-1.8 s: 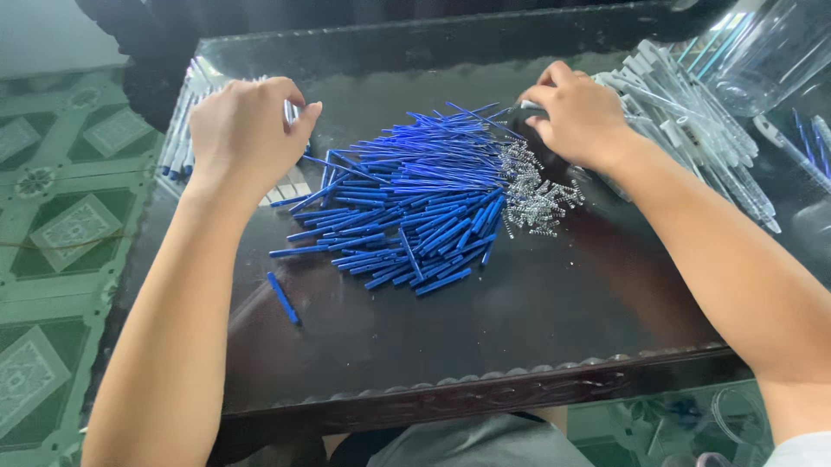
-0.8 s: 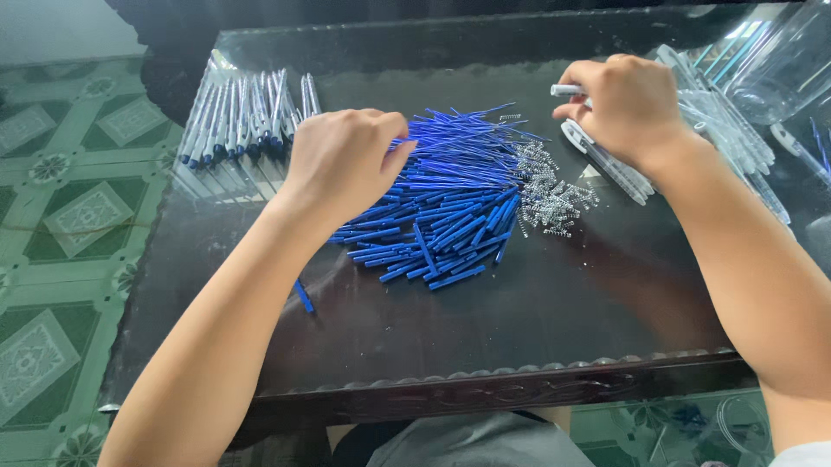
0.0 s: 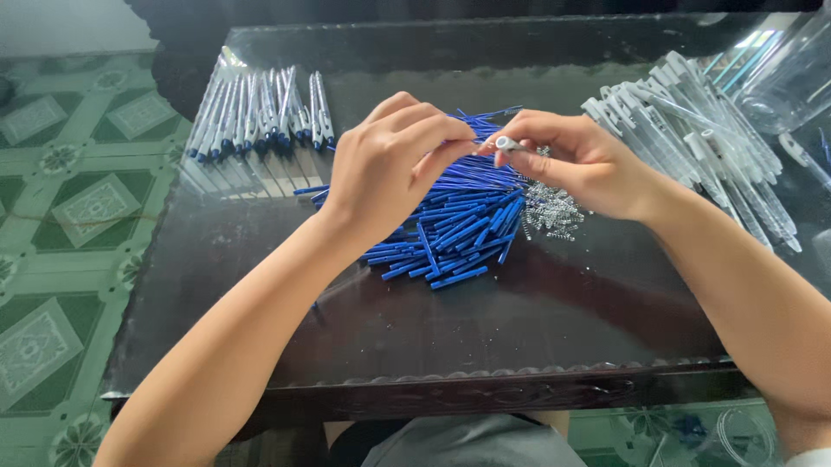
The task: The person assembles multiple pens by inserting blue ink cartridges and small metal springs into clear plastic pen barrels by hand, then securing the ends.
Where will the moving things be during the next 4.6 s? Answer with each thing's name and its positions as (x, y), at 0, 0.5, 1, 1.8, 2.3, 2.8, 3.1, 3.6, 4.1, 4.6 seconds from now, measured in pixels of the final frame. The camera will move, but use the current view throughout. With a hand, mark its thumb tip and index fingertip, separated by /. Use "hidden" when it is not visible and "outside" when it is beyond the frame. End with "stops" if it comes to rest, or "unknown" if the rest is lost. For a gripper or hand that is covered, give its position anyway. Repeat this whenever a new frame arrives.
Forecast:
clear pen barrel with white clip: (517, 148) (522, 170) (515, 151) (558, 152) (531, 165) (536, 164) (537, 168) (536, 165) (535, 170) (521, 160)
blue plastic pen plunger: hidden hidden hidden hidden hidden hidden hidden (408, 174) (418, 174) (468, 165)
left hand: (467, 138)/(466, 143) (482, 159)/(480, 160) (434, 189)/(428, 178) (422, 139)/(410, 154) (450, 153)/(443, 160) (371, 191)/(382, 190) (382, 189)/(386, 185) (408, 177)/(408, 173) (424, 179)/(421, 180) (453, 154)/(459, 172)
right hand: (510, 158)/(482, 155) (497, 184)/(474, 166) (506, 160)/(486, 136) (535, 165)/(509, 151) (516, 180)/(487, 161) (512, 174)/(488, 165) (507, 180)/(483, 174) (506, 178)/(482, 170) (510, 173)/(486, 170) (503, 172)/(486, 148)

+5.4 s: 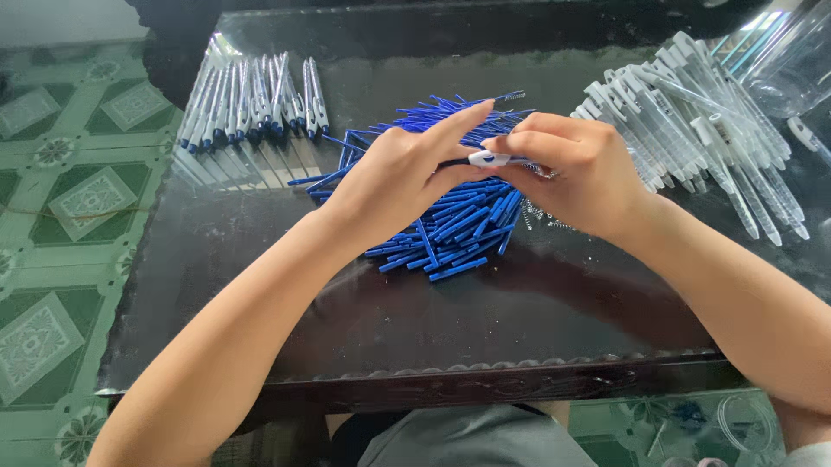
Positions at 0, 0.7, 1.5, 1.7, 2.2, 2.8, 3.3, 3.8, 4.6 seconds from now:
clear pen barrel with white clip: (512, 160) (516, 159) (502, 162) (315, 28) hidden hidden hidden hidden hidden
clear pen barrel with white clip: hidden hidden hidden hidden (611, 152) (579, 129) (569, 53) (528, 82) (536, 154)
left hand: (483, 170)/(490, 106) (468, 164)/(459, 163) (480, 165)/(439, 180) (294, 44)/(264, 60) (199, 103)/(182, 113) (230, 102)/(187, 118) (223, 94)/(180, 114) (233, 82)/(207, 111) (477, 176)/(452, 182)
right hand: (491, 168)/(498, 150) (489, 167)/(494, 147) (492, 165)/(493, 143) (510, 122)/(526, 81) (592, 99)/(591, 100) (586, 138)/(593, 130) (541, 40)/(565, 70) (511, 102)/(514, 102) (485, 178)/(485, 181)

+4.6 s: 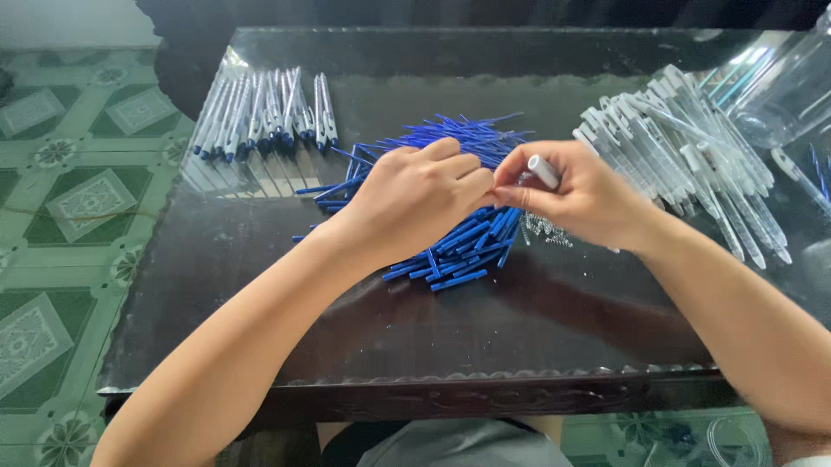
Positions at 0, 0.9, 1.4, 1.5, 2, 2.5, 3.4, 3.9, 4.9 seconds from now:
clear pen barrel with white clip: (545, 173) (537, 207) (553, 197) (545, 175) (549, 152) (561, 151) (543, 174) (541, 176) (528, 177)
thin blue ink cartridge: hidden hidden hidden hidden (456, 143) (477, 139) hidden hidden hidden
blue plastic pen plunger: hidden hidden hidden hidden hidden hidden (393, 180) (412, 171) (432, 180)
left hand: (489, 191)/(465, 195) (506, 190)/(487, 194) (427, 143)/(425, 129) (407, 154)/(401, 141) (400, 142)/(405, 144) (425, 127)/(424, 135) (382, 189)/(389, 185) (412, 173)/(416, 171) (444, 183)/(444, 180)
right hand: (496, 193)/(496, 196) (490, 228)/(492, 227) (510, 191)/(511, 200) (511, 186)/(516, 184) (542, 165)/(526, 147) (542, 163)/(522, 137) (531, 176)/(499, 163) (530, 182)/(493, 168) (518, 187)/(494, 156)

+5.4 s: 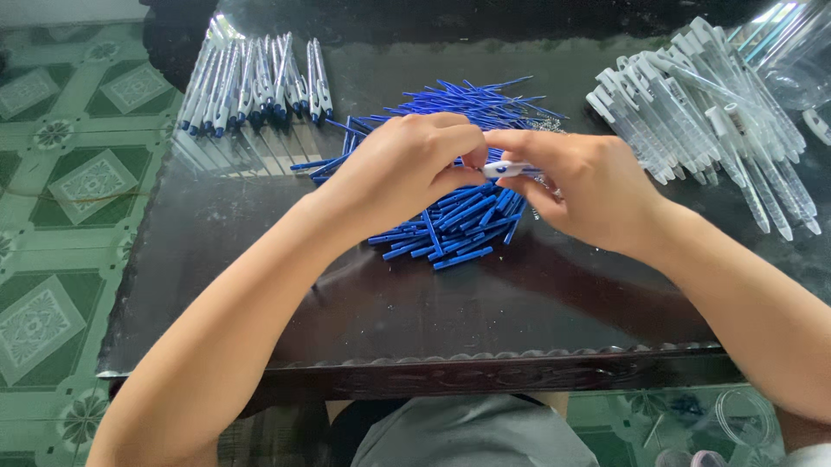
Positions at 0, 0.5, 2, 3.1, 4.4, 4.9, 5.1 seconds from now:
clear pen barrel with white clip: hidden hidden (628, 139) (595, 114) (605, 141) stops
left hand: (480, 178)/(468, 171) (477, 176)/(459, 174) (194, 98)/(188, 139) (216, 67)/(188, 92) (245, 53)/(221, 71) (253, 56)/(229, 69) (254, 54)/(233, 70)
right hand: (513, 180)/(490, 140) (512, 179)/(498, 127) (611, 110)/(603, 107) (616, 128)/(613, 126) (595, 171)/(601, 184) (600, 168)/(593, 178) (587, 172)/(593, 181)

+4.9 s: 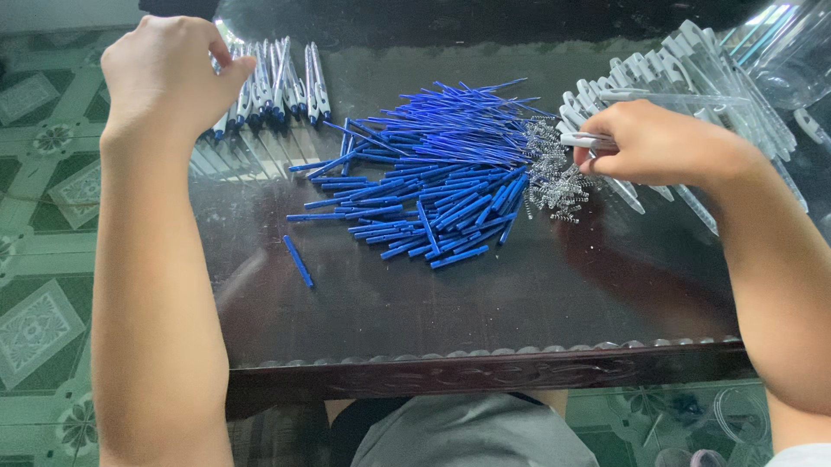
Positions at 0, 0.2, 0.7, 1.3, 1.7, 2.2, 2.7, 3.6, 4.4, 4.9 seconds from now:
clear pen barrel with white clip: (595, 141) (595, 141) (607, 141) (559, 139) (541, 142) (561, 161) (542, 134) (536, 145) (553, 147) (548, 133)
small metal spring: hidden hidden hidden (527, 169) (501, 123) hidden hidden hidden hidden hidden
blue plastic pen plunger: hidden hidden hidden hidden hidden hidden hidden hidden (375, 131) (419, 122)
left hand: (252, 58)/(228, 71) (253, 56)/(232, 72) (274, 49)/(251, 64) (514, 186)/(512, 147) (488, 123)/(491, 120) (495, 133)/(485, 105) (422, 151)/(415, 154) (455, 146)/(446, 135) (366, 136)/(372, 125) (412, 122)/(406, 116)
right hand: (593, 166)/(586, 176) (580, 170)/(587, 179) (590, 168)/(609, 184) (536, 170)/(542, 186) (535, 152)/(509, 168) (544, 128)/(557, 178) (543, 137)/(516, 142) (526, 157)/(492, 145) (529, 157)/(495, 144) (534, 141)/(502, 123)

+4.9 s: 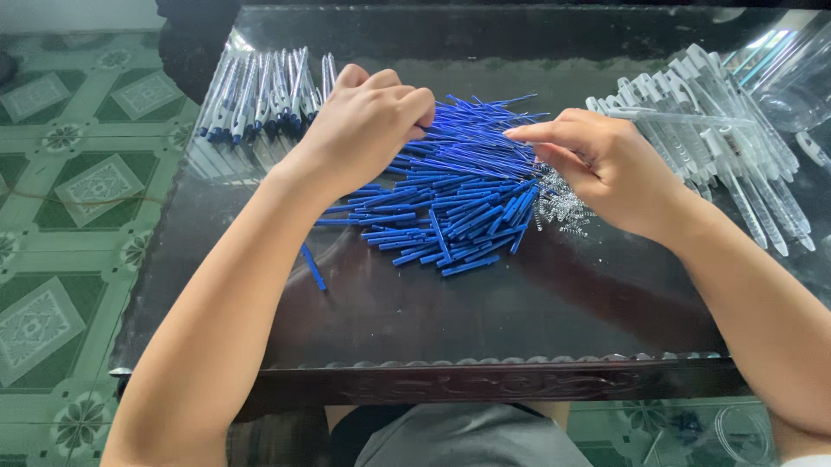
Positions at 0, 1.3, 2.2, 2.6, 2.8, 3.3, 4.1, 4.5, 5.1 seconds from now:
clear pen barrel with white clip: (556, 147) (535, 161) (533, 167) (332, 20) (246, 54) hidden hidden hidden hidden
clear pen barrel with white clip: hidden hidden hidden hidden (611, 180) (611, 180) (604, 152) (597, 150) (605, 132)
blue plastic pen plunger: (430, 132) (491, 160) (493, 167) hidden hidden hidden hidden hidden hidden
left hand: (423, 132)/(418, 127) (494, 168)/(443, 171) (519, 192)/(487, 155) (303, 63)/(290, 65) (240, 70)/(215, 84) (265, 93)/(224, 105) (297, 70)/(280, 83) (311, 67)/(292, 83) (325, 69)/(305, 83)
right hand: (542, 154)/(511, 136) (527, 177)/(516, 142) (527, 180)/(519, 146) (548, 149)/(564, 63) (553, 141)/(555, 108) (593, 159)/(590, 143) (592, 175)/(628, 185) (597, 171)/(608, 188) (599, 156)/(595, 156)

